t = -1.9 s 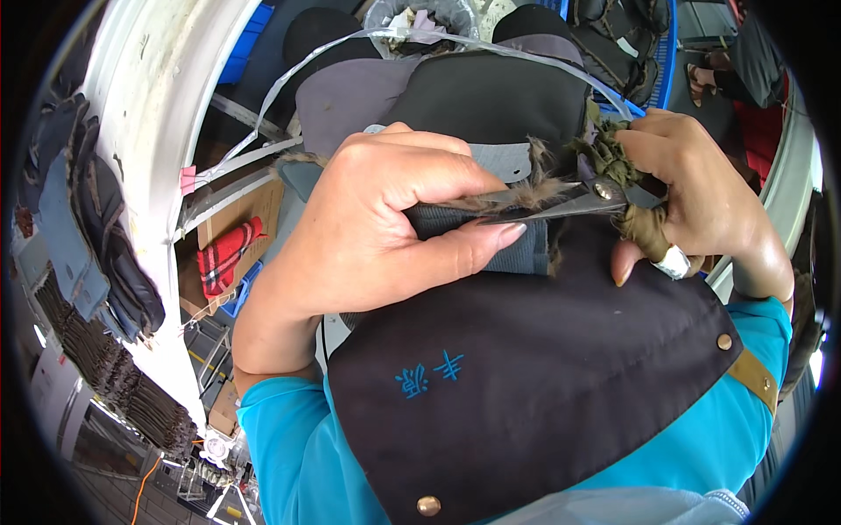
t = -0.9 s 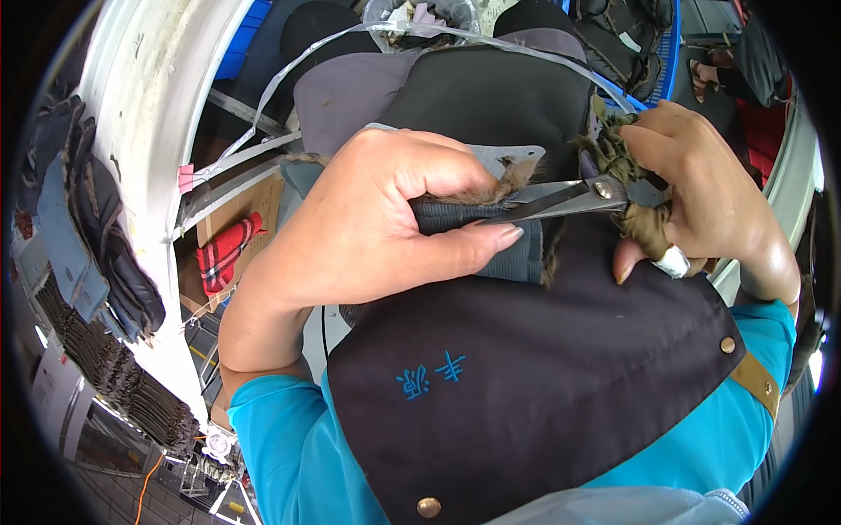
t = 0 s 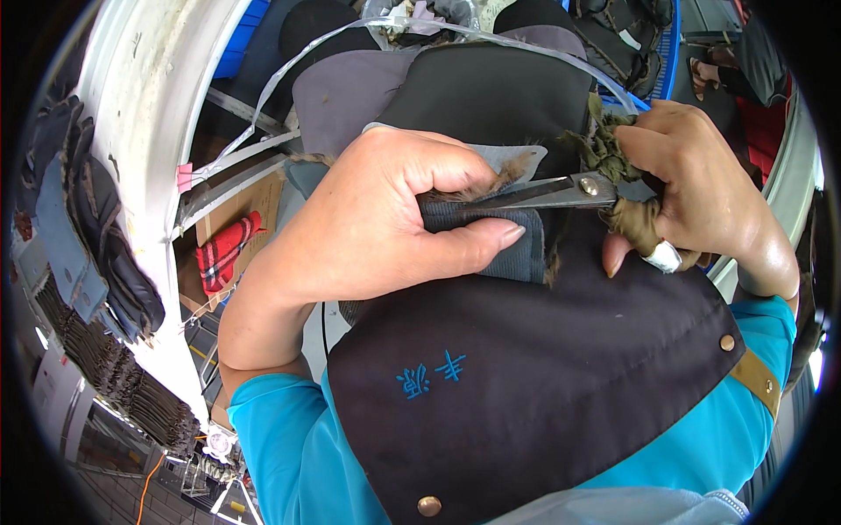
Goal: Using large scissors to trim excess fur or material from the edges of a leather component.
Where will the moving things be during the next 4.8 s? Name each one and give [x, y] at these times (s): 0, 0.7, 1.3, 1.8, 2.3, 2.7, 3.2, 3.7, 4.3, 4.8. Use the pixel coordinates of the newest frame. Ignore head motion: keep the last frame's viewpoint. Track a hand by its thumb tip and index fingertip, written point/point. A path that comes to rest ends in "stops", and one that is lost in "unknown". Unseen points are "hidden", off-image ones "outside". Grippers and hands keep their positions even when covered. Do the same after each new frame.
large scissors with cloth-wrapped handles: [593, 188] [625, 101] [688, 33] [740, 78] [657, 51] [642, 54] [640, 173] [618, 172] [615, 164] [610, 159]
fur-lined blue-gray leather piece: [493, 214] [506, 188] [449, 58] [517, 26] [591, 176] [557, 181] [541, 174] [550, 189] [540, 184] [537, 171]
left hand: [493, 238]/[438, 217] [505, 213]/[500, 163] [321, 85]/[259, 23] outside [562, 150]/[555, 105] [536, 156]/[532, 117] [502, 161]/[496, 119] [500, 178]/[485, 122] [504, 172]/[482, 105] [505, 157]/[485, 97]
right hand: [615, 243]/[646, 167] [608, 235]/[582, 138] [663, 106]/outside [725, 108]/[686, 37] [627, 166]/[595, 104] [608, 161]/[579, 90] [642, 268]/[652, 178] [616, 270]/[624, 149] [604, 258]/[627, 144] [600, 248]/[612, 144]

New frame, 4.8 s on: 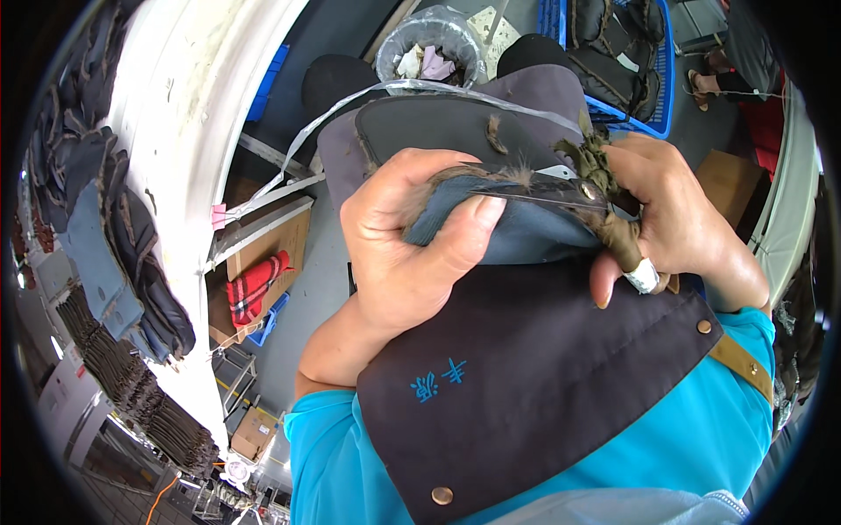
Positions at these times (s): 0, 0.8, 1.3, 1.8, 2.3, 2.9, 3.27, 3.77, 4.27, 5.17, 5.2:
fur-lined blue-gray leather piece: [515, 217] [514, 204] [520, 201] [526, 200] [529, 209] [528, 220] [527, 224] [527, 229] [520, 240] stops
left hand: [489, 208]/[471, 161] [486, 188]/[473, 157] [500, 181]/[491, 147] [509, 178]/[499, 144] [510, 183]/[506, 150] [508, 199]/[508, 171] [512, 203]/[508, 178] [516, 207]/[507, 187] [514, 218]/[503, 196] [523, 229]/[510, 208] [524, 228]/[510, 207]
right hand: [590, 275]/[595, 180] [597, 220]/[620, 198] [600, 229]/[598, 174] [613, 209]/[632, 192] [615, 205]/[634, 179] [614, 238]/[618, 184] [614, 211]/[636, 191] [608, 220]/[633, 188] [613, 214]/[632, 190] [625, 225]/[635, 167] [625, 222]/[636, 168]

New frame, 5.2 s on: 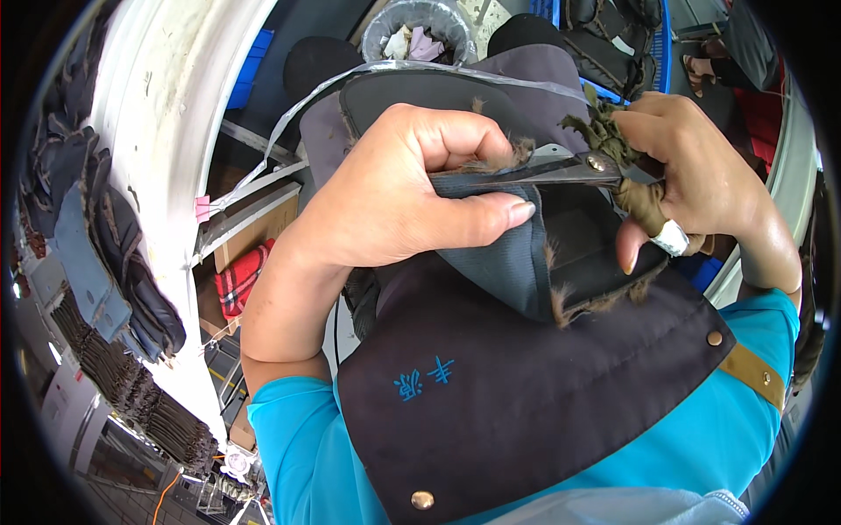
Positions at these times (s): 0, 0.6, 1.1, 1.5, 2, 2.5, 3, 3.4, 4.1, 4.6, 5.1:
large scissors with cloth-wrapped handles: [601, 167] [609, 178] [594, 192] [591, 191] [593, 191] [588, 188] [594, 187] [624, 125] [578, 93] [581, 94] [606, 181]
fur-lined blue-gray leather piece: [515, 236] [515, 244] [526, 258] [525, 258] [524, 258] [522, 258] [521, 258] [521, 235] [506, 219] [514, 213] [526, 223]
left hand: [518, 218]/[502, 194] [520, 228]/[503, 206] [516, 243]/[501, 222] [511, 242]/[502, 219] [506, 242]/[502, 220] [507, 244]/[499, 219] [496, 242]/[486, 217] [514, 221]/[496, 182] [476, 198]/[463, 160] [492, 175]/[483, 151] [499, 197]/[486, 166]
right hand: [625, 210]/[637, 153] [638, 206]/[655, 167] [624, 212]/[640, 164] [617, 231]/[641, 164] [622, 244]/[651, 168] [626, 214]/[648, 162] [627, 201]/[648, 164] [583, 231]/[577, 175] [531, 172]/[522, 131] [538, 165]/[513, 119] [616, 243]/[634, 184]

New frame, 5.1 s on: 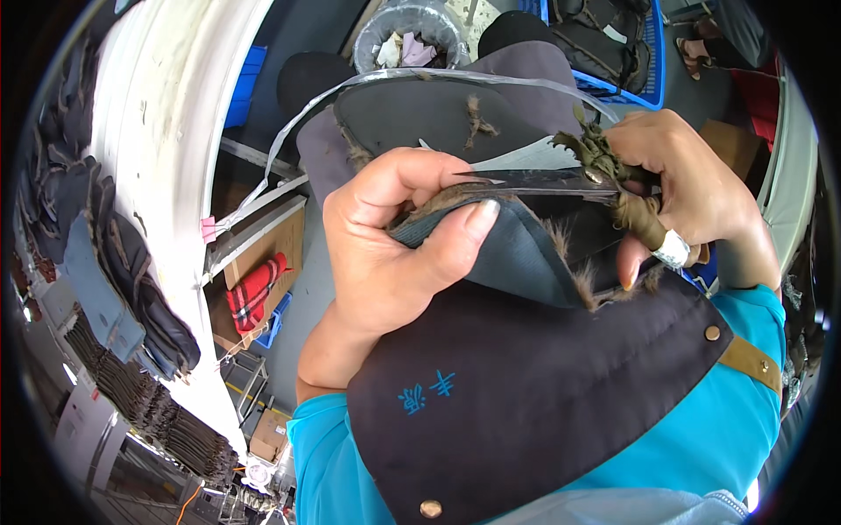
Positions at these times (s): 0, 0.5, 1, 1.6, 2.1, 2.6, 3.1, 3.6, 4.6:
large scissors with cloth-wrapped handles: [599, 180] [607, 179] [611, 175] [613, 167] [600, 164] [628, 156] [618, 149] [612, 146] [640, 106]
fur-lined blue-gray leather piece: [513, 234] [522, 244] [522, 243] [522, 240] [524, 237] [519, 224] [523, 225] [523, 223] [515, 207]
left hand: [484, 210]/[469, 180] [491, 222]/[487, 190] [494, 217]/[493, 185] [508, 216]/[506, 187] [511, 210]/[506, 189] [498, 189]/[487, 159] [506, 193]/[497, 161] [509, 193]/[498, 157] [495, 179]/[484, 142]
right hand: [613, 244]/[630, 181] [629, 198]/[645, 153] [643, 200]/[651, 144] [649, 185]/[658, 134] [646, 181]/[652, 130] [633, 200]/[655, 146] [639, 176]/[661, 120] [638, 162]/[665, 120] [647, 210]/[633, 144]

